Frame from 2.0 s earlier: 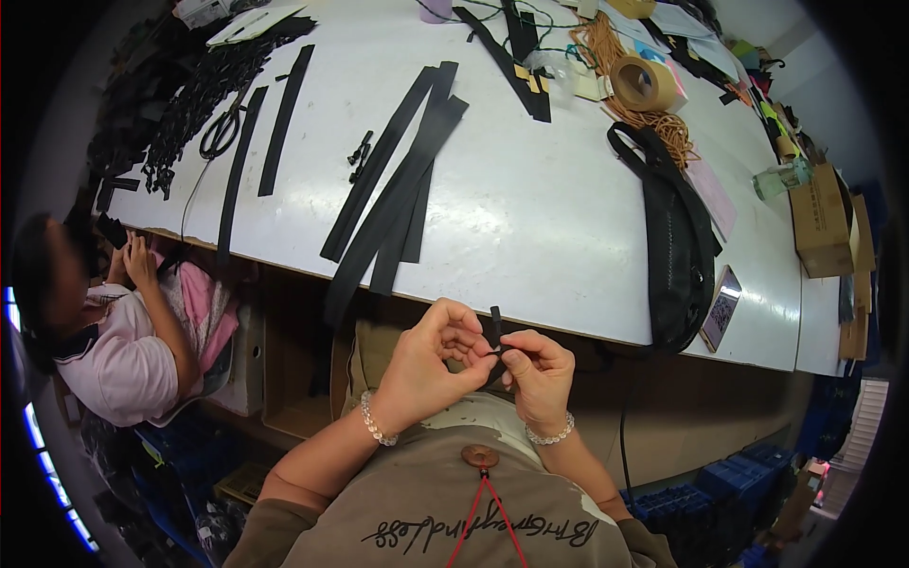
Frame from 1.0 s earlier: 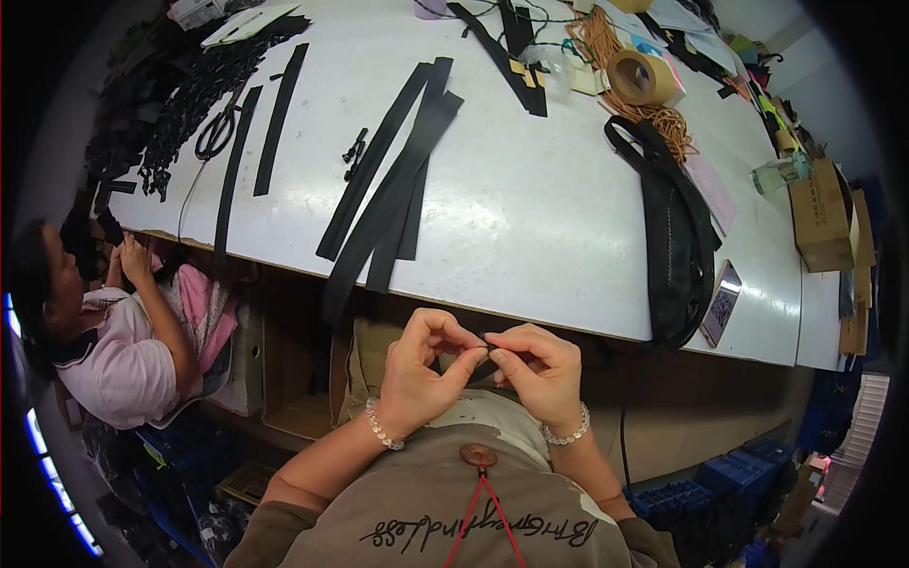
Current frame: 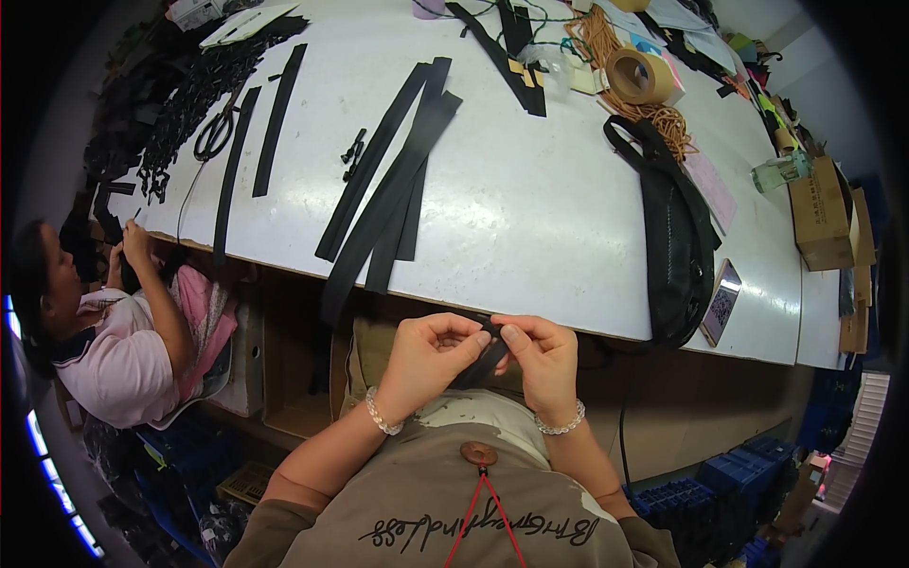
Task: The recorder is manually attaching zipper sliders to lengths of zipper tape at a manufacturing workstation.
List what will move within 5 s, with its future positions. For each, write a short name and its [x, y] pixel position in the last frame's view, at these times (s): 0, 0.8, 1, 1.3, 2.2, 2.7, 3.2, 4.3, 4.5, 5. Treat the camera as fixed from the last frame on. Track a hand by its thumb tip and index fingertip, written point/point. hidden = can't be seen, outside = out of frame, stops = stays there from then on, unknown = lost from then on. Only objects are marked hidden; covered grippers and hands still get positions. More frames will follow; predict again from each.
left hand: [484, 341]/[484, 338] [484, 339]/[487, 327] [478, 331]/[484, 308] [479, 330]/[488, 314] [479, 349]/[486, 342] [471, 341]/[476, 328] [476, 349]/[480, 344] [491, 328]/[490, 327] stops
right hand: [503, 333]/[496, 323] [502, 335]/[500, 325] [498, 338]/[496, 338] [496, 336]/[495, 341] [490, 355]/[496, 364] [487, 349]/[485, 351] [484, 363]/[491, 370] [505, 333]/[502, 335] stops

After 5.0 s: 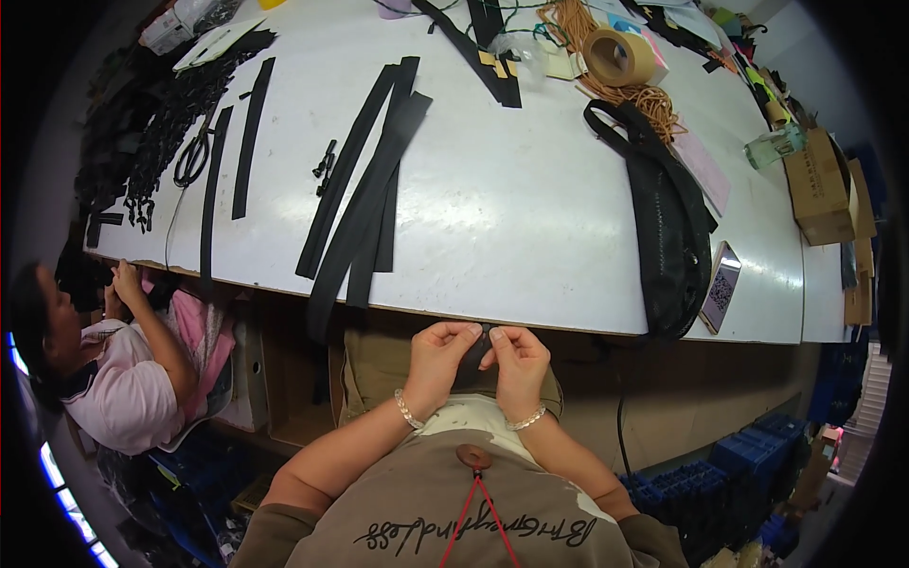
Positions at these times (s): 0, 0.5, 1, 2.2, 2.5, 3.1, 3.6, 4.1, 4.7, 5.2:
black zipper slider with pull tab: hidden hidden hidden [493, 329] [494, 323] [487, 344] [495, 353] [491, 356] [491, 343] hidden
left hand: [476, 331]/[479, 332] [474, 330]/[476, 331] [478, 333]/[479, 330] [475, 352]/[476, 346] [480, 344]/[478, 341] [480, 361]/[477, 352] [480, 367]/[477, 359] [478, 370]/[475, 363] [475, 364]/[476, 353] [478, 361]/[481, 355]
right hand: [497, 332]/[493, 337] [497, 331]/[493, 334] [497, 332]/[495, 335] [495, 355]/[496, 348] [496, 342]/[495, 343] [492, 363]/[493, 358] [497, 368]/[504, 364] [493, 376]/[499, 369] [492, 369]/[494, 364] [489, 366]/[491, 368]

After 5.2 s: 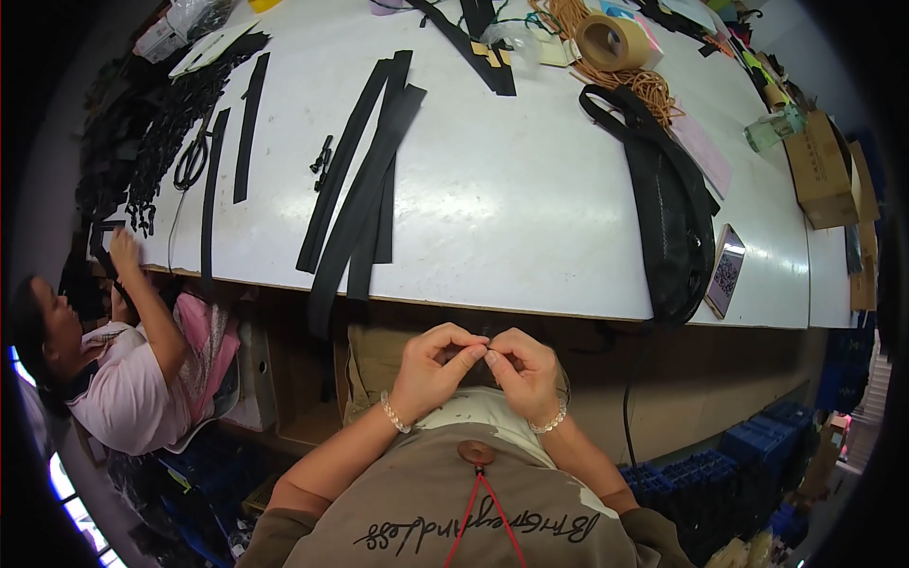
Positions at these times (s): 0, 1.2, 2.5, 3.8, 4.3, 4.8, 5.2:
black zipper tape strip: [479, 372] [477, 357] [475, 353] [479, 367] stops
left hand: [481, 351]/[483, 345] [482, 327]/[486, 325] [480, 324]/[483, 324] [472, 356]/[470, 351] [477, 356]/[474, 348] [477, 359]/[470, 351] [478, 361]/[470, 354]
right hand: [491, 355]/[493, 358] [502, 325]/[501, 326] [500, 325]/[497, 325] [495, 356]/[499, 348] stops

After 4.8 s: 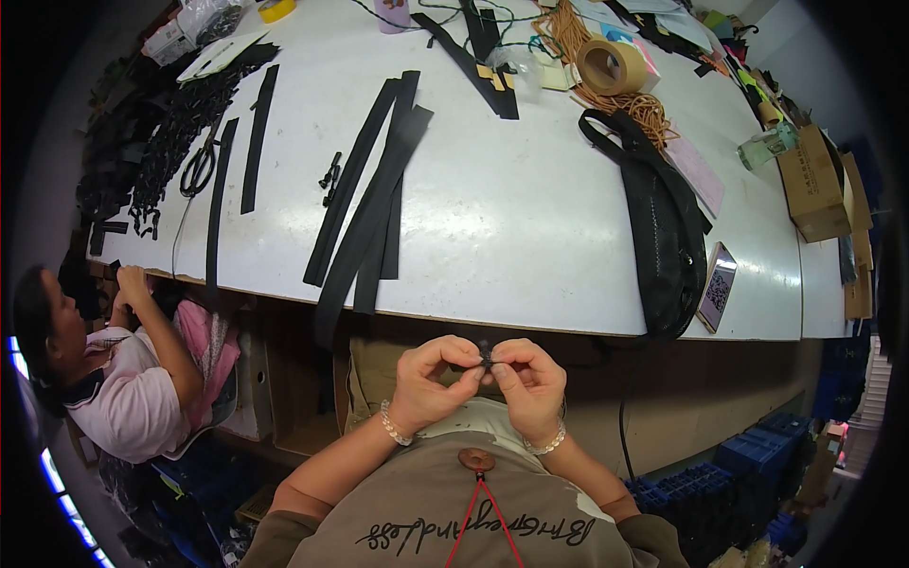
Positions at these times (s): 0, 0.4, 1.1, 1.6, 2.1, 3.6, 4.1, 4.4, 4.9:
black zipper tape strip: [484, 379] [484, 381] [480, 386] [482, 388] [478, 386] [484, 364] [467, 349] [468, 331] [461, 330]
left hand: [480, 372]/[474, 364] [481, 373]/[474, 367] [471, 375]/[464, 373] [477, 389]/[471, 380] [477, 379]/[481, 367] [481, 353]/[487, 338] [480, 319]/[485, 317] [476, 280]/[472, 282] [467, 271]/[462, 272]
right hand: [499, 367]/[499, 360] [497, 370]/[502, 361] [495, 374]/[492, 368] [497, 381]/[497, 377] [493, 376]/[493, 375] [496, 352]/[495, 352] [486, 339]/[472, 310] [479, 304]/[468, 288] [471, 288]/[456, 270]

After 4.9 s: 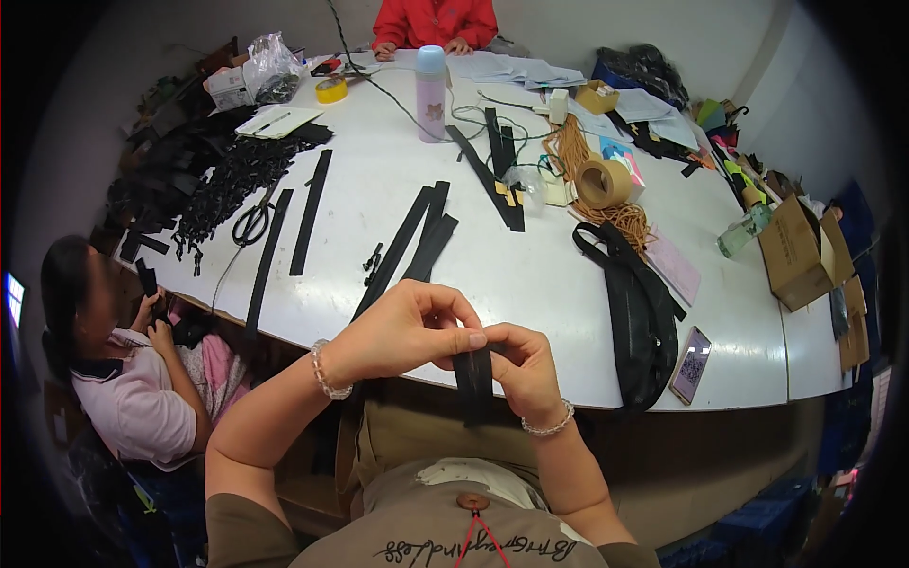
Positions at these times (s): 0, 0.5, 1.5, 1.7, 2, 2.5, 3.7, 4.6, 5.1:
black zipper tape strip: [473, 381] [488, 386] [474, 425] [472, 429] [481, 404] [494, 416] [482, 445] [486, 444] [479, 446]
left hand: [481, 338]/[477, 340] [497, 342]/[492, 351] [478, 369]/[477, 379] [473, 362]/[473, 370] [472, 357]/[470, 356] [475, 370]/[478, 364] [475, 417]/[480, 402] [479, 419]/[475, 410] [481, 423]/[477, 415]
right hand: [481, 353]/[472, 341] [488, 358]/[481, 349] [478, 392]/[476, 383] [477, 387]/[475, 377] [482, 372]/[477, 364] [494, 392]/[497, 386] [492, 411]/[495, 408] stops

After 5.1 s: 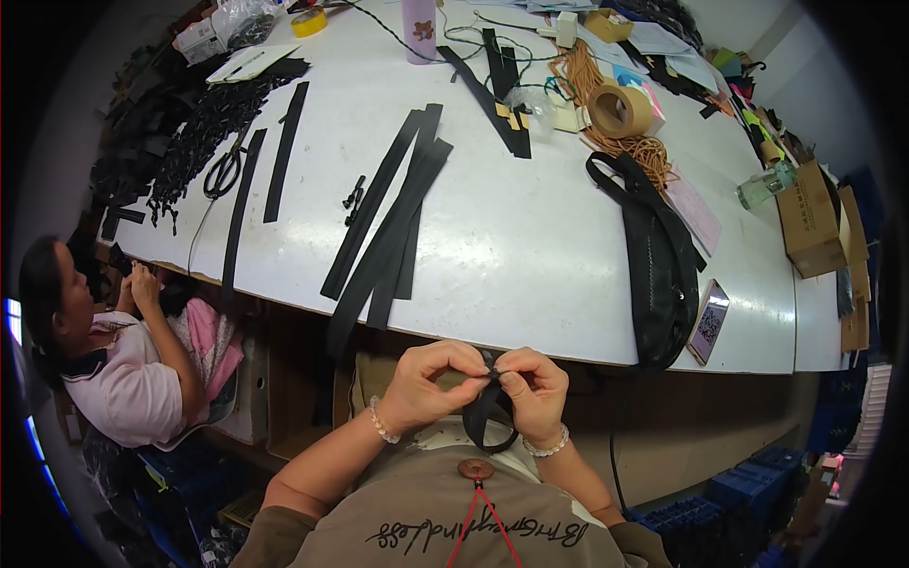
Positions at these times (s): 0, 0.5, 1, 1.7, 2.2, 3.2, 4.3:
black zipper tape strip: [479, 413] [484, 410] [483, 414] [479, 419] [476, 424] [477, 429] [498, 413]

